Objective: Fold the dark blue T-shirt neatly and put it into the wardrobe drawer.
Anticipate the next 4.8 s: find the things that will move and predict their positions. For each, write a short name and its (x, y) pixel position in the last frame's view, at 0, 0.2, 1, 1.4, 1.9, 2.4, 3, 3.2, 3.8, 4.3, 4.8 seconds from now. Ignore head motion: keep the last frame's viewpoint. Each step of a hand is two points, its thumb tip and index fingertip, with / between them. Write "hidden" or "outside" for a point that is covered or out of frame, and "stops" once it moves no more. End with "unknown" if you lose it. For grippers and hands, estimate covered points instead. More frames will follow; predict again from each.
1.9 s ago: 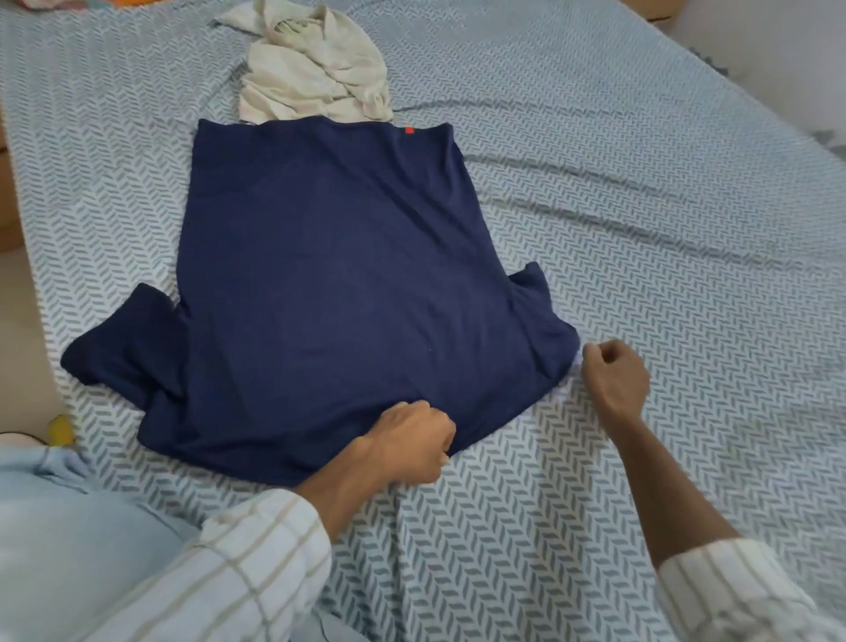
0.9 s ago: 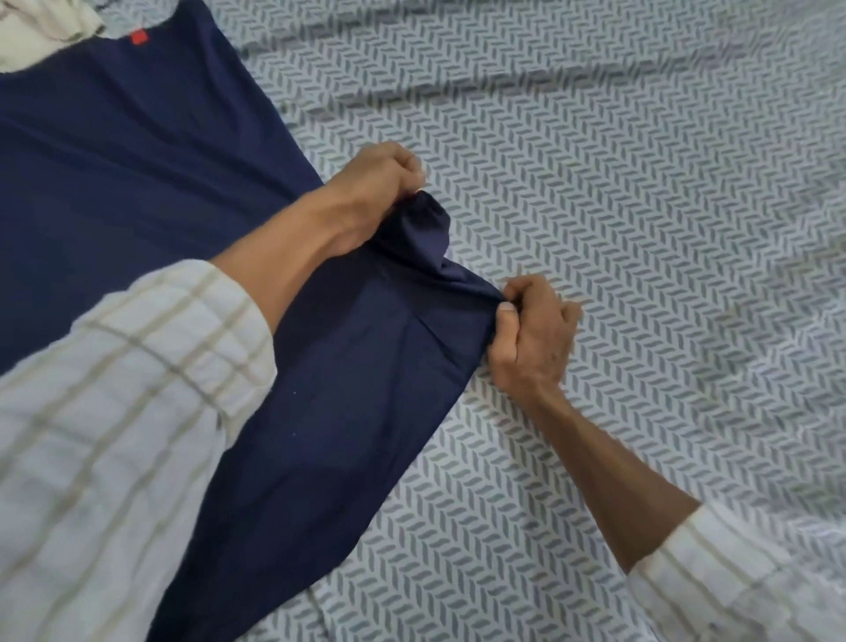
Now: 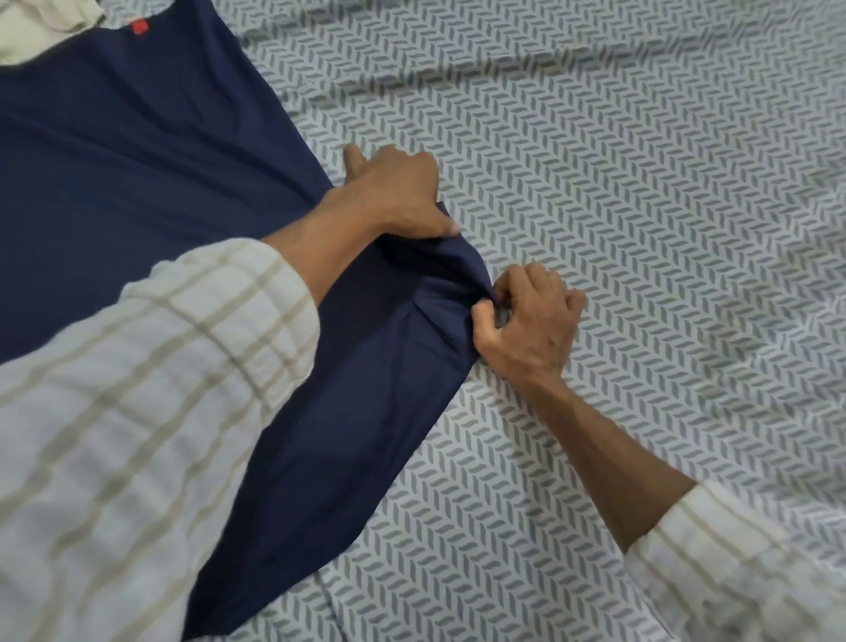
dark blue T-shirt: (192, 225) (199, 218) (165, 259) (104, 387) (112, 371) (27, 436) (36, 438) (62, 387) (172, 350) (161, 351) (239, 307)
left hand: (453, 216)/(422, 216) (474, 198)/(494, 198) (411, 208)/(397, 153) (264, 481)/(251, 429) outside outside outside outside outside outside (21, 412)/(27, 378)
right hand: (489, 301)/(504, 303) (492, 300)/(505, 303) (500, 287)/(514, 265) (491, 323)/(516, 273) outside/(31, 602) outside outside outside outside outside (245, 130)/(257, 125)

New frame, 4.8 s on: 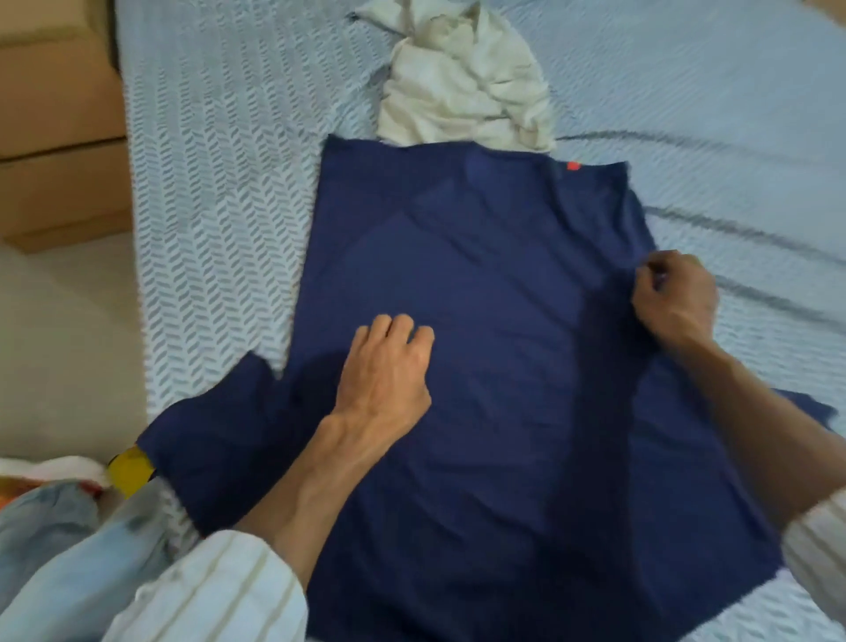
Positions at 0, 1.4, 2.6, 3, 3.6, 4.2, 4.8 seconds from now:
dark blue T-shirt: (489, 371) (518, 338) (515, 398) (505, 403) (482, 412) (507, 398) (548, 406)
left hand: (393, 376)/(414, 354) (654, 174)/(635, 169) (241, 475)/(205, 439) (196, 454)/(166, 461) (212, 448)/(188, 453) (309, 582)/(283, 492) (373, 616)/(414, 574)
right hand: (643, 274)/(641, 272) (665, 283)/(672, 291) (367, 561)/(380, 523) (298, 627)/(304, 623) (244, 416)/(249, 444) (377, 397)/(360, 403) (548, 450)/(551, 433)

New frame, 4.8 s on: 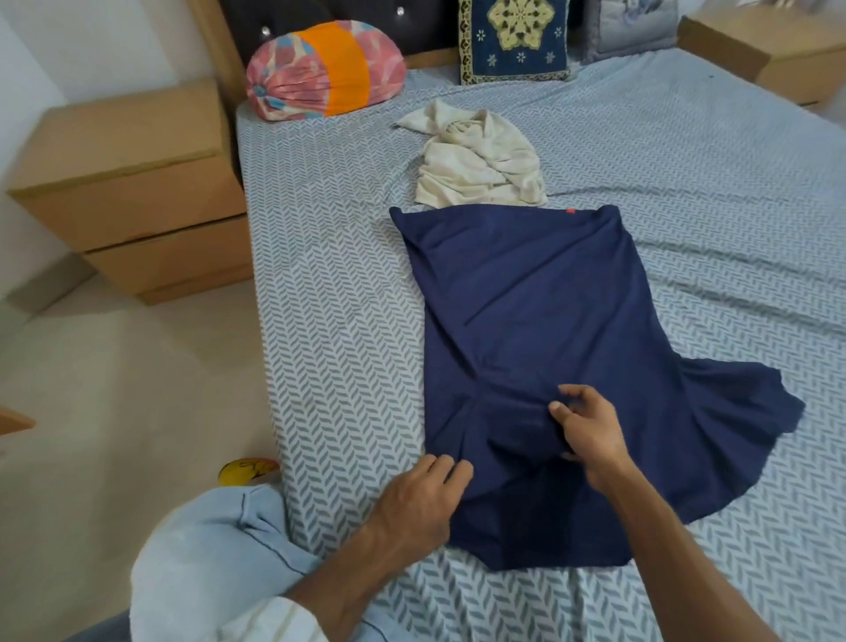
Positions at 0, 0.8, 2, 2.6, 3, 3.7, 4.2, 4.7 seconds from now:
dark blue T-shirt: (549, 364) (547, 357) (532, 351) (526, 353) (525, 343) (558, 355) (553, 365) (559, 369)
left hand: (429, 502)/(457, 479) (445, 476)/(442, 458) (464, 356)/(459, 370) (462, 360)/(454, 375) (464, 356)/(455, 373) (452, 481)/(413, 500) (432, 521)/(421, 541) (440, 527)/(419, 549)
right hand: (553, 400)/(555, 389) (563, 386)/(566, 368) (476, 221)/(483, 221) (443, 211)/(446, 206) (464, 246)/(470, 238) (512, 377)/(528, 376) (540, 399)/(542, 383) (556, 411)/(570, 389)

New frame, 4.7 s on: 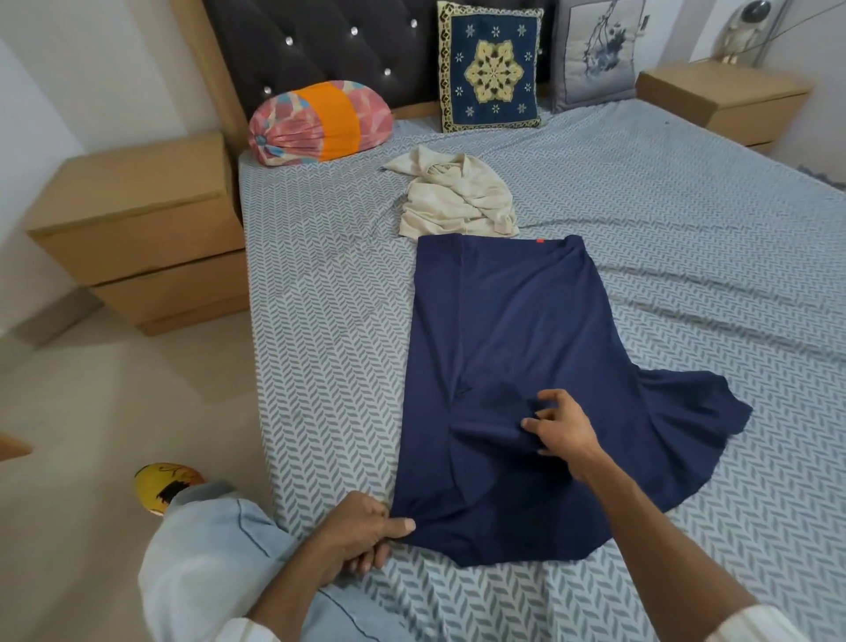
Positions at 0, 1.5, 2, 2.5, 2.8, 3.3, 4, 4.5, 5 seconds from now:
dark blue T-shirt: (522, 377) (502, 371) (497, 375) (496, 372) (491, 369) (495, 369) (484, 366) (482, 368) (485, 360)
left hand: (414, 524)/(395, 546) (482, 414)/(481, 420) (453, 462)/(455, 467) (453, 413)/(445, 425) (441, 422)/(438, 420) (514, 383)/(506, 383) (511, 389)/(502, 389) (505, 384)/(495, 381) (505, 381)/(493, 385)
right hand: (523, 418)/(537, 398) (522, 475)/(517, 429) (590, 498)/(562, 451) (635, 512)/(609, 459) (614, 516)/(596, 474) (541, 310)/(541, 318) (479, 254)/(507, 245) (487, 244)/(488, 247) (512, 346)/(513, 327)

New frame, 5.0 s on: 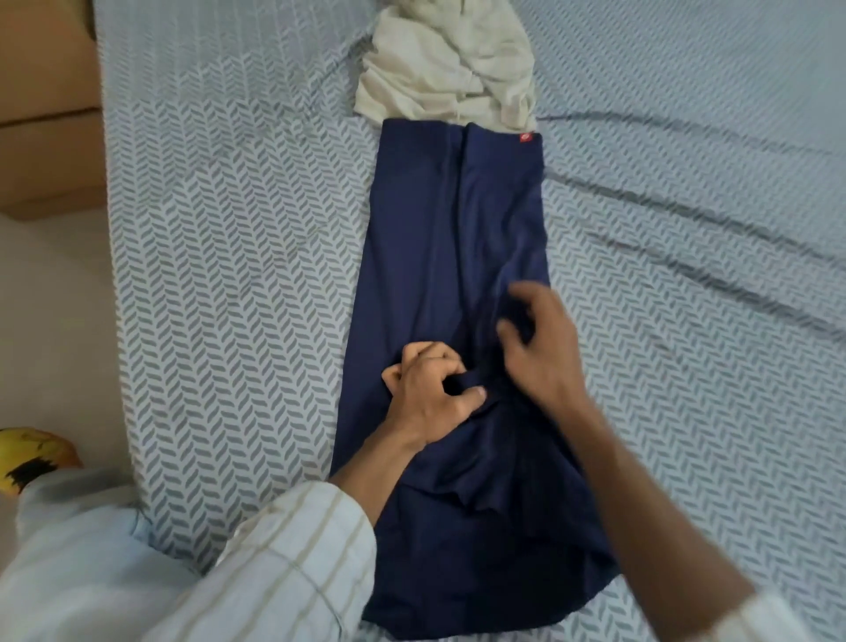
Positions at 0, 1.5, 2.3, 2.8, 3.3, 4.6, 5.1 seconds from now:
dark blue T-shirt: (463, 351) (460, 378) (452, 358) (445, 343) (446, 328) (444, 323) (455, 329)
left hand: (487, 389)/(470, 387) (393, 429)/(369, 386) (376, 362)/(360, 350) (380, 219)/(367, 218) (379, 192)/(367, 197) stops
right hand: (503, 326)/(509, 296) (610, 583)/(587, 527) (537, 353)/(544, 334) (460, 159)/(474, 166) (450, 124)/(452, 136) (443, 150)/(422, 126) (466, 129)/(469, 113)

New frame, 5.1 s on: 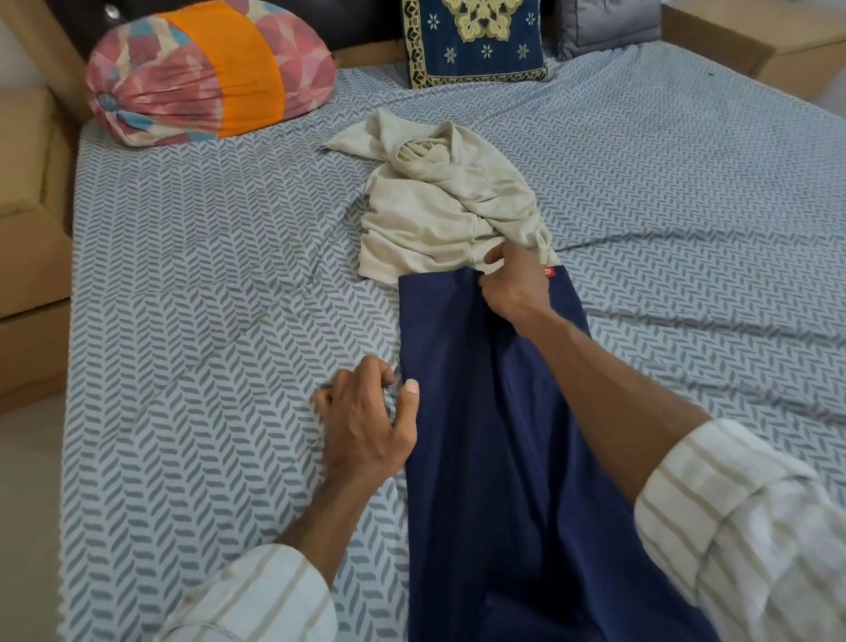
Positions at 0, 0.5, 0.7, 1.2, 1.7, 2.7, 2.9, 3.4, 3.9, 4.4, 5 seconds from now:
dark blue T-shirt: (522, 523) (518, 518) (517, 506) (532, 540) (565, 620) (540, 561) (551, 581) outside outside outside outside
left hand: (409, 382)/(394, 388) (412, 336)/(393, 342) (417, 298)/(394, 307) (428, 343)/(407, 338) (397, 556)/(421, 497) (439, 439)/(427, 412) (446, 448)/(435, 427) outside outside outside outside
right hand: (487, 277)/(487, 261) (545, 294)/(562, 298) (544, 296)/(557, 304) (612, 343)/(619, 332) (673, 494)/(663, 468) (585, 391)/(607, 407) (605, 397)/(604, 401) (821, 638)/outside outside outside outside

